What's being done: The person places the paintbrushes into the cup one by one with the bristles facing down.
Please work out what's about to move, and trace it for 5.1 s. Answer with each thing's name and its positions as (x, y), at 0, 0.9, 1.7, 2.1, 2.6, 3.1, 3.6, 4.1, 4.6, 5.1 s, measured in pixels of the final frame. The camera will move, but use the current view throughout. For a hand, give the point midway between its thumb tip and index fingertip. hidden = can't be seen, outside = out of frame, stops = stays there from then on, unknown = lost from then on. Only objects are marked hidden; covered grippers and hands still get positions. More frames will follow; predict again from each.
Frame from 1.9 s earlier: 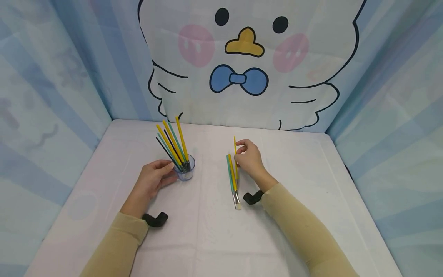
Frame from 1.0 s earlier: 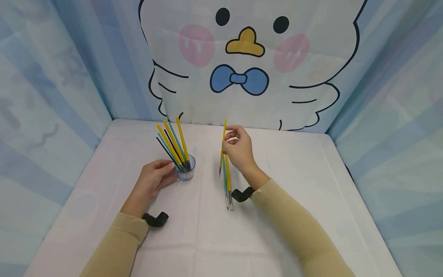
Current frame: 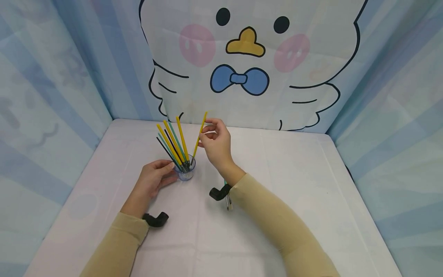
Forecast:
thin yellow paintbrush: (199, 139) (187, 146) stops
right hand: (204, 128) (191, 136) (206, 142) (216, 145) (226, 149) (232, 154) (230, 162) stops

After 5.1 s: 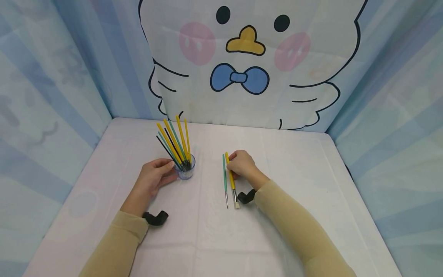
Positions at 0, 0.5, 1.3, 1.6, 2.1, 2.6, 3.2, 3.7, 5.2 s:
thick yellow paintbrush: (232, 180) (232, 176) (224, 166) (221, 160) (215, 153) (211, 142) (204, 135) (197, 142) (192, 145)
right hand: (230, 164) (230, 159) (226, 148) (225, 143) (222, 136) (219, 127) (213, 122) (202, 131) (207, 144)

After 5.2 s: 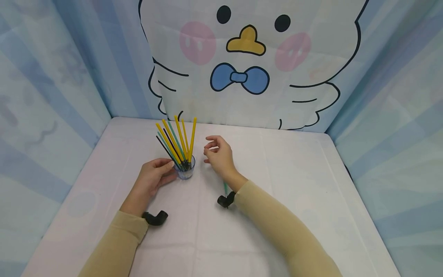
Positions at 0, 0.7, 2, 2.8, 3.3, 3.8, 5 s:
green paintbrush: (226, 187) (226, 187) (226, 181) (227, 183) (225, 180) (216, 167) (201, 145)
right hand: (207, 144) (223, 151) (224, 165) (226, 165) (223, 161) (220, 147) (209, 132)

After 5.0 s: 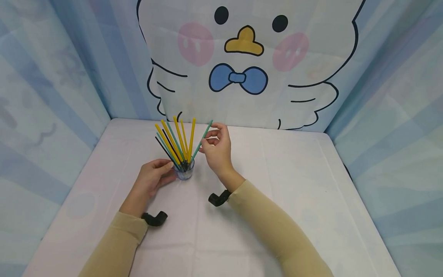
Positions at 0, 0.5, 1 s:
right hand: (208, 132) (201, 136) (204, 146)

